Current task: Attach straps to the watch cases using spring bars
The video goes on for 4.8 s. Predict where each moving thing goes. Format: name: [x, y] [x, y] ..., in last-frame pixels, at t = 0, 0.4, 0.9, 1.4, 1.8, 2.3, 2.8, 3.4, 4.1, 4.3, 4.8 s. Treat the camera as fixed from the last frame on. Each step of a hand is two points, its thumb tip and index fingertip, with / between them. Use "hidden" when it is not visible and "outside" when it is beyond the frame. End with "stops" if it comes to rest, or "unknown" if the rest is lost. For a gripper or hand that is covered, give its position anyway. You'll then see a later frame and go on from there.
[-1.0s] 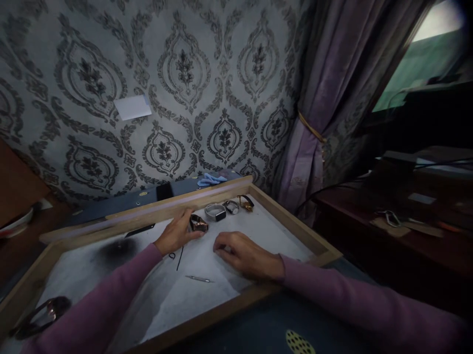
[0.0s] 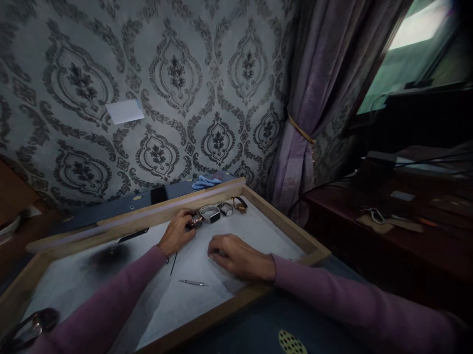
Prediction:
round watch with brown leather strap: [33, 327] [33, 327] [33, 327] [33, 327] [33, 322] [66, 310] [152, 246] [171, 243] [169, 245] [168, 246] [163, 253]
left hand: [192, 230]/[195, 229] [192, 229]/[194, 227] [166, 269]/[169, 261] [31, 292]/[46, 287] [42, 315]/[39, 324] [69, 306]/[61, 319] [154, 249]/[154, 253] [165, 259]/[169, 264] [167, 254]/[166, 241] [165, 254]/[164, 242] [163, 253]/[164, 245]
right hand: [214, 256]/[210, 259] [213, 256]/[209, 259] [208, 257]/[212, 269] [176, 266]/[180, 270] [175, 269]/[177, 270] [179, 265]/[178, 265] [180, 288]/[171, 262] [167, 243]/[168, 236] [169, 240]/[173, 235] [170, 242]/[175, 236] [168, 244]/[165, 243]

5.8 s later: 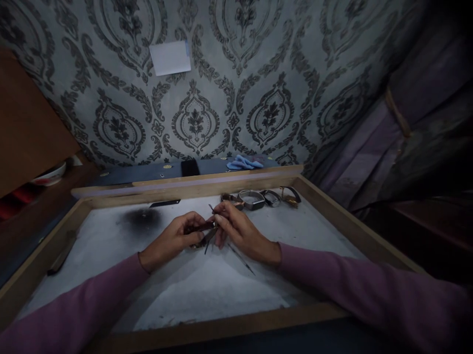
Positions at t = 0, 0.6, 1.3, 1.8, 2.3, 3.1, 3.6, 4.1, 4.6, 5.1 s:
round watch with brown leather strap: [205, 232] [200, 234] [196, 240] [195, 249] [195, 249] [194, 250] [195, 245] [198, 236] [195, 224] [199, 227]
left hand: [209, 235]/[206, 229] [207, 228]/[205, 220] [199, 228]/[200, 233] [200, 228]/[202, 236] [208, 232]/[199, 228] [195, 210]/[195, 211] [203, 239]/[199, 247] [196, 239]/[193, 248] [194, 230]/[191, 237] [200, 235]/[195, 239]
right hand: [213, 215]/[216, 217] [209, 218]/[212, 216] [204, 233]/[207, 224] [199, 244]/[205, 227] [201, 241]/[209, 227] [208, 233]/[206, 223] [212, 225]/[211, 211] [210, 218]/[208, 209] [212, 226]/[205, 216] [205, 233]/[197, 228]

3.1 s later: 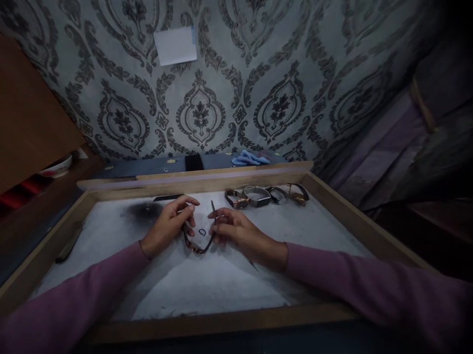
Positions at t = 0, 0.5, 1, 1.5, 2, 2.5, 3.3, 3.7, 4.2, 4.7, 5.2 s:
round watch with brown leather strap: [197, 245] [198, 240] [201, 231] [199, 219] [202, 223] [199, 218] [211, 220] [203, 223] [202, 230] [199, 232] [197, 235]
left hand: [199, 205]/[198, 206] [207, 235]/[202, 243] [199, 234]/[196, 243] [198, 226]/[194, 232] [203, 231]/[199, 235] [203, 227]/[199, 223] [209, 235]/[214, 233] [192, 218]/[197, 214] [204, 241]/[196, 238] [202, 246]/[197, 242] [201, 250]/[196, 245]
right hand: [212, 229]/[210, 218] [216, 221]/[215, 206] [214, 214]/[212, 204] [215, 222]/[208, 212] [209, 229]/[200, 223] [203, 232]/[205, 232] [212, 231]/[217, 220] [212, 230]/[214, 221] [214, 231]/[215, 226] [225, 224]/[221, 214] [235, 231]/[236, 229]

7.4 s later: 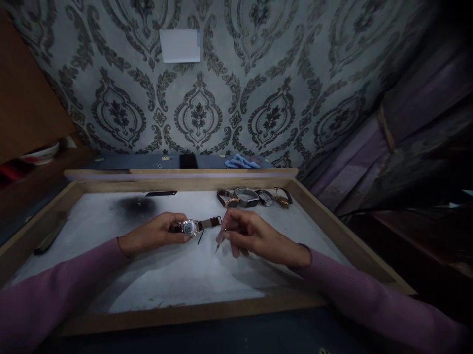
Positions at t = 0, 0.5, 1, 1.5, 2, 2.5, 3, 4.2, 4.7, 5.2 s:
round watch with brown leather strap: [190, 227] [190, 228] [190, 228] [193, 230] stops
thin silver spring bar tool: [221, 237] [221, 239] [222, 219] [210, 219] [208, 224] [208, 228] [207, 221] [209, 223] stops
right hand: [220, 234]/[227, 231] [217, 231]/[221, 231] [212, 218]/[213, 226] [208, 215]/[209, 223] [209, 224]/[206, 231] [209, 225]/[208, 232] [208, 219]/[207, 224] [212, 227]/[206, 229] [212, 232]/[201, 232] [214, 232]/[199, 233]

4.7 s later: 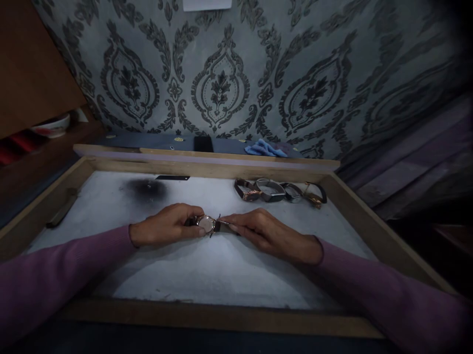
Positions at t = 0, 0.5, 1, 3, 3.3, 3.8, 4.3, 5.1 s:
right hand: [229, 228]/[215, 226] [231, 228]/[212, 226] [230, 229]/[213, 226] [227, 224]/[224, 229] [229, 219]/[228, 229] [230, 221]/[228, 230] [232, 219]/[234, 235] [230, 219]/[232, 235]

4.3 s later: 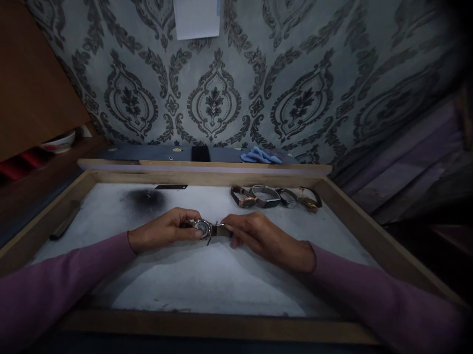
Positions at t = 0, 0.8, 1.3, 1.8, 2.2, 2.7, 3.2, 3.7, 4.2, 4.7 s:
thin silver spring bar tool: [223, 226] [224, 227] [224, 228] [222, 234] [224, 229] [225, 229] [226, 231] stops
right hand: [226, 226]/[230, 242] [224, 226]/[227, 242] [225, 228]/[225, 242] [224, 231]/[227, 240] [224, 228]/[219, 238] [224, 230]/[212, 236] [225, 231]/[209, 233] stops

